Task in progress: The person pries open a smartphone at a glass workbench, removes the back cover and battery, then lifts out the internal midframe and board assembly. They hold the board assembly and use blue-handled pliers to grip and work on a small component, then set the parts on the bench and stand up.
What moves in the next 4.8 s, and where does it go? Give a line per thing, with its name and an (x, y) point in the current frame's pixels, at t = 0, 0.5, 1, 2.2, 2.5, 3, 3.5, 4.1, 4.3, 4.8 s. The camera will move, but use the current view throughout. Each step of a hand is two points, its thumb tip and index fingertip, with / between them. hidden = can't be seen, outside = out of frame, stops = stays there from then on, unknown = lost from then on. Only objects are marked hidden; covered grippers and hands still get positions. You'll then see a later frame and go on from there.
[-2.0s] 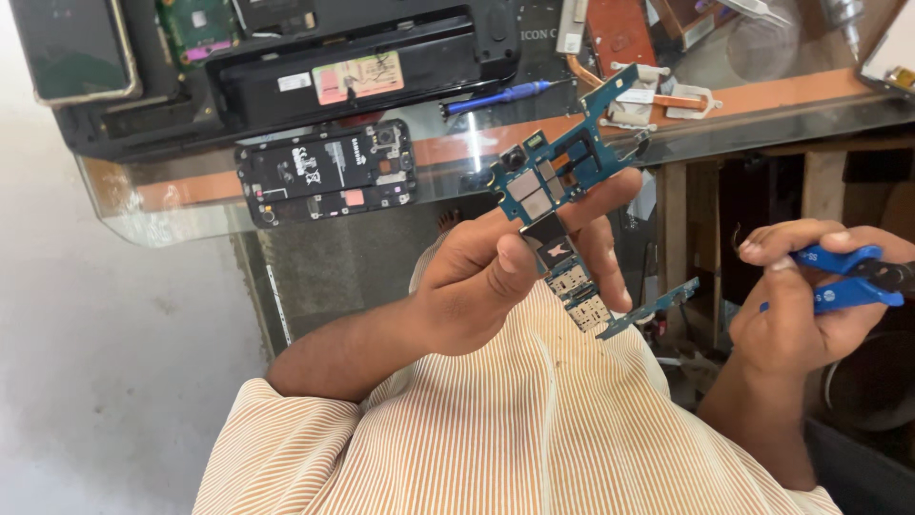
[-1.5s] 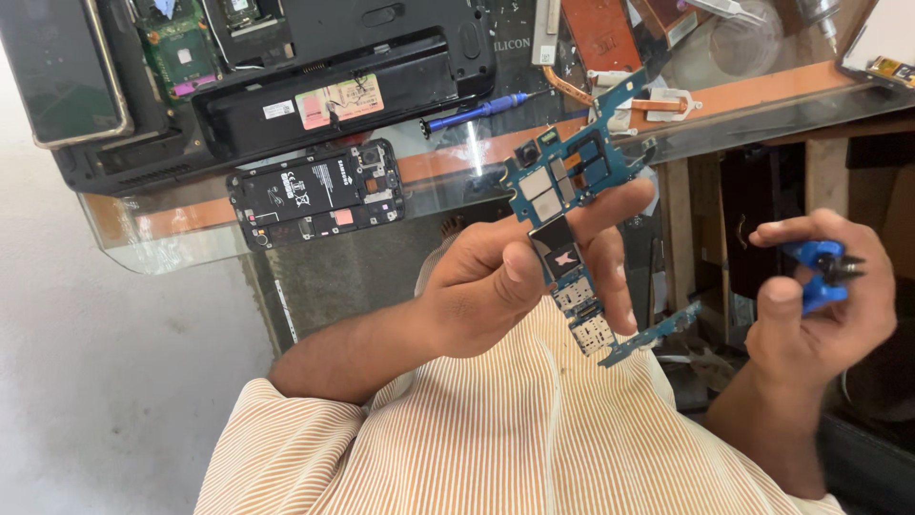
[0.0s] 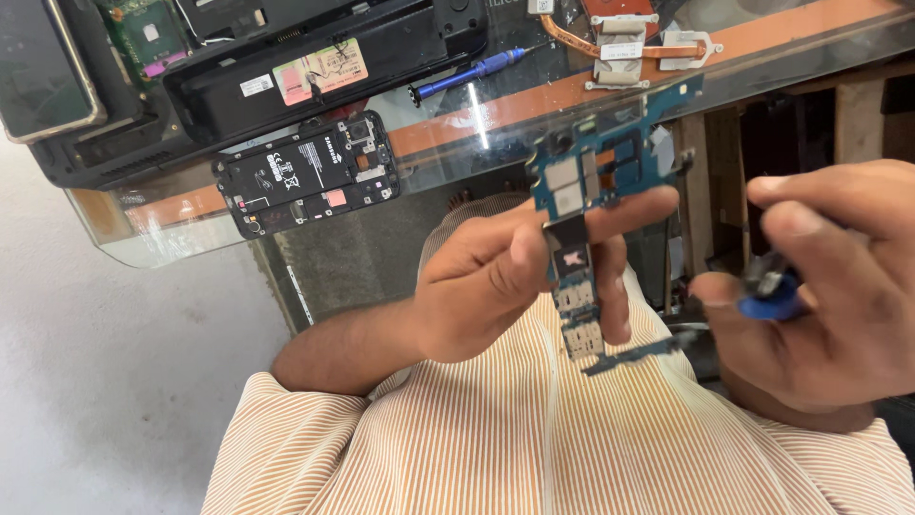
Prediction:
blue phone circuit board: (568, 243) (527, 221) (522, 258) (458, 243) (473, 250) (522, 313) (531, 337) (561, 349) (577, 352) (560, 348)
blue-handled pliers: (772, 289) (750, 228) (787, 133) hidden hidden hidden hidden hidden hidden hidden
left hand: (513, 222)/(630, 197) (525, 230)/(559, 235) (509, 285)/(543, 278) (438, 317)/(445, 220) (439, 329)/(451, 238) (455, 356)/(484, 275) (461, 385)/(498, 310) (465, 386)/(523, 306) (473, 390)/(530, 312) (473, 389)/(526, 313)
right hand: (701, 276)/(781, 202) (699, 221)/(753, 168) (753, 135)/(811, 81) (551, 291)/(556, 235) (493, 289)/(497, 235) (584, 331)/(570, 302) (597, 344)/(575, 335) (657, 389)/(635, 353) (672, 385)/(653, 352) (635, 373)/(619, 328)

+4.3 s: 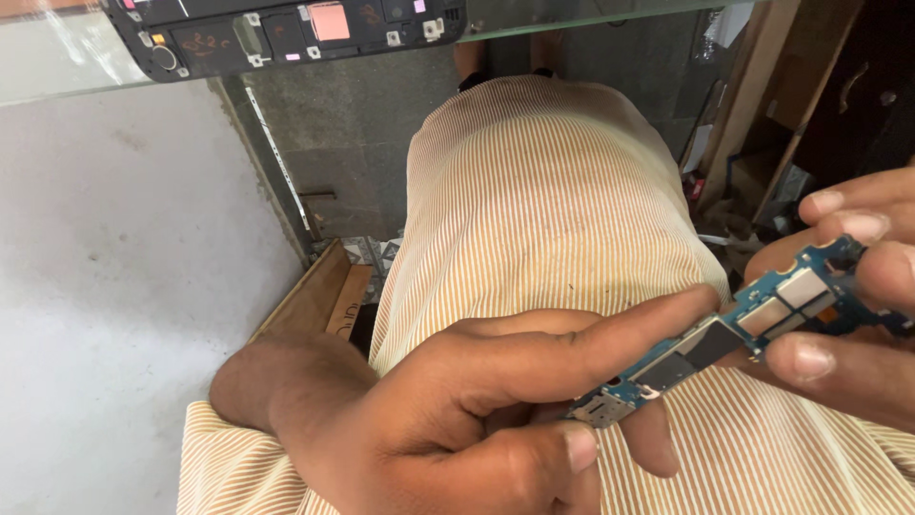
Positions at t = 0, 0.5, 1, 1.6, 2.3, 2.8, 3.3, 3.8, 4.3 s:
blue phone circuit board: (693, 351) (691, 362) (682, 366) (688, 359) (650, 292) (606, 267) (632, 191) (684, 175) (632, 160)
blue-handled pliers: hidden hidden hidden hidden hidden outside outside outside (748, 241)
left hand: (565, 434)/(678, 318) (569, 437)/(678, 325) (551, 435)/(670, 331) (551, 427)/(682, 324) (600, 359)/(668, 263) (579, 331)/(621, 226) (597, 272)/(657, 177) (592, 240)/(712, 115) (544, 231)/(647, 110)
right hand: (772, 378)/(788, 355) (753, 377)/(792, 346) (743, 387)/(778, 378) (744, 381)/(791, 374) (673, 290)/(705, 304) (658, 271)/(681, 280) outside outside (653, 250)/(684, 197)

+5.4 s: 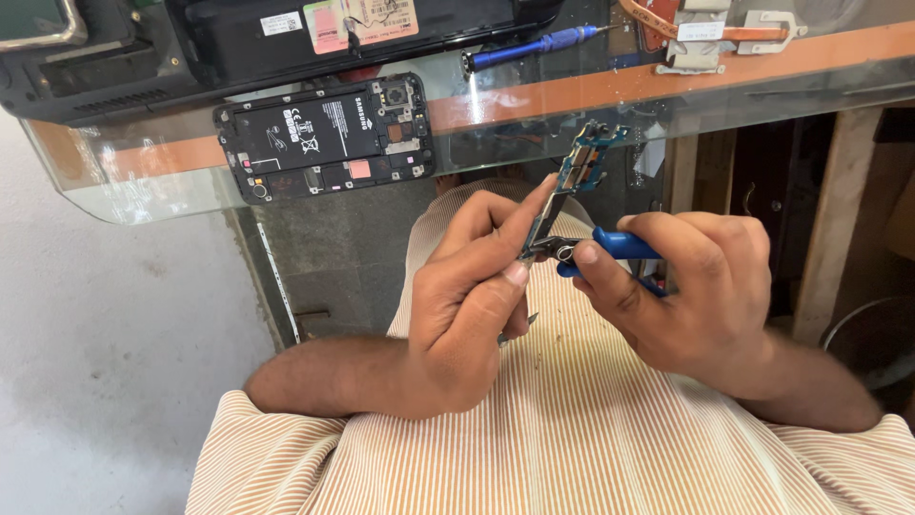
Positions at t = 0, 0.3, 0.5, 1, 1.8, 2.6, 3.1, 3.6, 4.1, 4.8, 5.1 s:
blue phone circuit board: (550, 215) (559, 217) (576, 219) (558, 216) (550, 222) (561, 229) (560, 234) (568, 234) (566, 219) (589, 201) (589, 211)
blue-handled pliers: (603, 255) (608, 255) (616, 255) (650, 257) (632, 259) (630, 263) (647, 270) (629, 264) (622, 265) (631, 242) (618, 255)
left hand: (508, 268)/(548, 192) (520, 266)/(559, 192) (526, 267)/(570, 203) (509, 259)/(552, 195) (532, 253)/(521, 215) (545, 278)/(522, 247) (542, 276)/(517, 249) (551, 282)/(531, 253) (541, 265)/(518, 241) (572, 246)/(543, 226) (588, 240)/(587, 186)
right hand: (576, 275)/(568, 245) (581, 276)/(580, 241) (584, 285)/(608, 248) (613, 286)/(658, 240) (591, 290)/(595, 252) (583, 291)/(604, 251) (593, 299)/(618, 258) (580, 293)/(600, 253) (587, 292)/(602, 242) (588, 267)/(612, 222) (576, 278)/(593, 235)

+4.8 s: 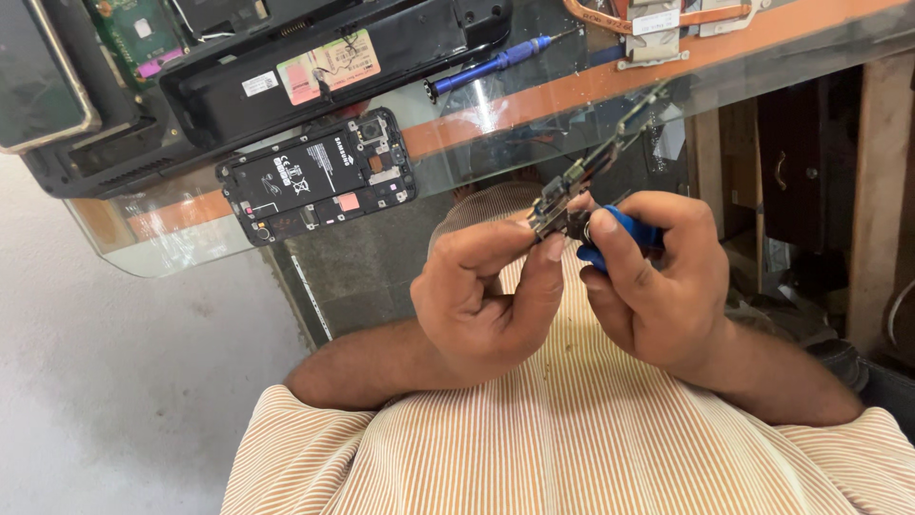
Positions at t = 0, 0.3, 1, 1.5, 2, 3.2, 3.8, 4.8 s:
blue phone circuit board: (565, 200) (562, 210) (621, 258) (576, 230) (603, 241) (604, 246) (585, 250) (599, 255)
blue-handled pliers: (612, 235) (604, 250) (644, 309) (681, 296) (683, 263) (654, 279) outside (668, 265)
left hand: (556, 245)/(522, 229) (567, 238)/(556, 187) (593, 295)/(588, 227) (548, 251)/(597, 215) (567, 256)/(618, 244) (571, 286)/(614, 223) (583, 285)/(585, 308) (566, 259)/(579, 301)
right hand: (584, 262)/(595, 217) (574, 274)/(580, 232) (670, 352)/(639, 285) (664, 332)/(668, 263) (646, 285)/(724, 224) (671, 334)/(638, 278) (734, 327)/(749, 272) (643, 307)/(640, 263)

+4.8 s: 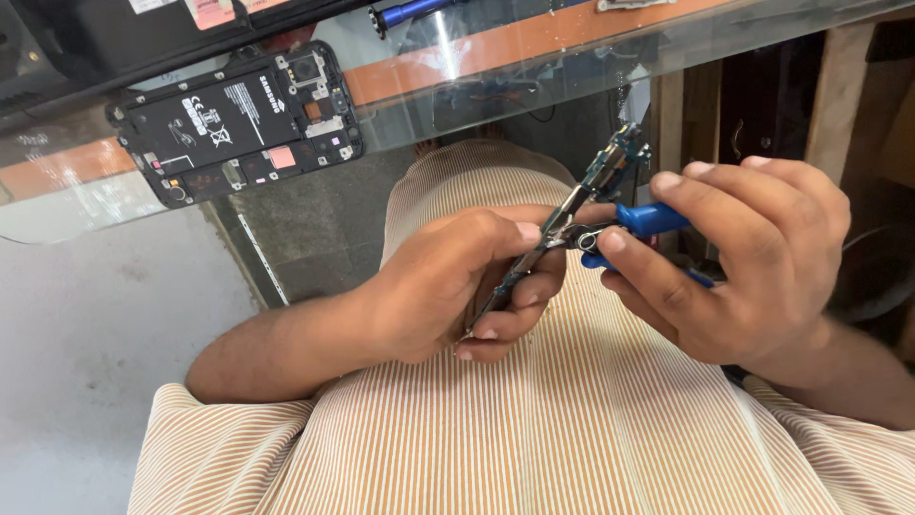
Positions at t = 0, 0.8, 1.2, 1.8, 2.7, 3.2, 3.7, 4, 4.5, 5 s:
blue phone circuit board: (560, 222) (570, 227) (533, 196) (537, 215) (530, 221) (549, 209) (568, 206) (575, 206) (563, 209) (551, 217)
blue-handled pliers: (629, 233) (702, 260) (663, 249) (618, 242) (595, 250) (598, 262) (821, 308) (664, 226) (638, 223) (622, 246)
left hand: (526, 226)/(538, 271) (534, 219)/(608, 253) (498, 188)/(596, 196) (502, 226)/(567, 212) (506, 252)/(554, 213) (512, 228)/(566, 218) (532, 208)/(540, 276) (542, 202)/(549, 282) (534, 213)/(535, 284) (538, 235)/(529, 281)
right hand: (601, 275)/(601, 231) (672, 293)/(699, 223) (622, 284)/(647, 230) (581, 272)/(591, 222) (557, 267)/(580, 224) (594, 283)/(586, 229) (665, 294)/(697, 246) (628, 257)/(637, 214) (604, 258)/(609, 209) (606, 276)/(611, 223)

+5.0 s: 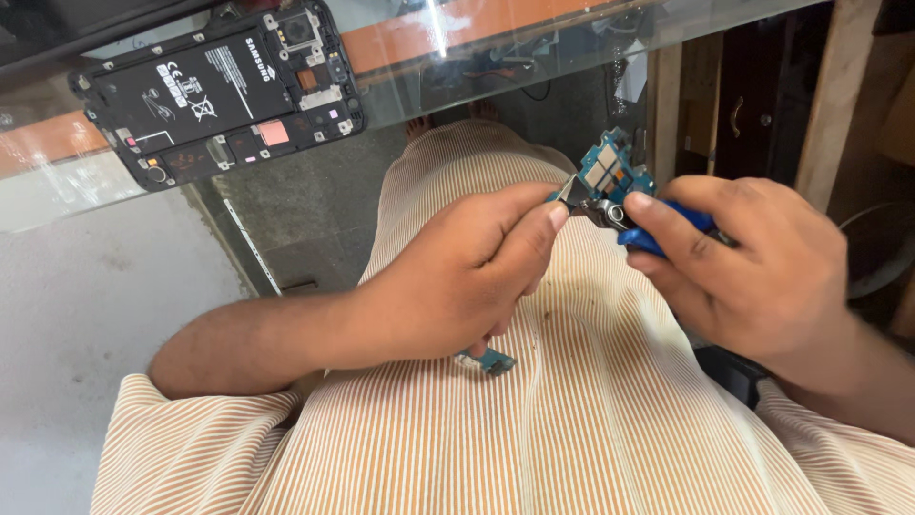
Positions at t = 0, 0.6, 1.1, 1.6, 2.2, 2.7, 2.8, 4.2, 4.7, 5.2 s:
blue phone circuit board: (575, 193) (572, 235) (583, 226) (553, 278) (547, 223) (502, 133) (576, 193) outside (403, 41) (459, 93)
blue-handled pliers: (646, 225) (676, 243) (655, 242) (640, 280) (718, 250) (595, 214) (619, 228) outside outside (745, 98)
left hand: (561, 213)/(549, 263) (553, 248)/(562, 286) (565, 252)/(577, 285) (545, 302)/(535, 321) (525, 192)/(628, 175) (534, 212)/(543, 167) (502, 232)/(519, 187) outside (357, 80)/(490, 19) (544, 176)/(550, 106)
right hand: (627, 257)/(636, 200) (675, 308)/(665, 237) (624, 285)/(622, 236) (658, 303)/(638, 272) (770, 219)/(698, 221) (625, 227)/(599, 189) (645, 225)/(604, 195) outside outside (804, 67)/outside

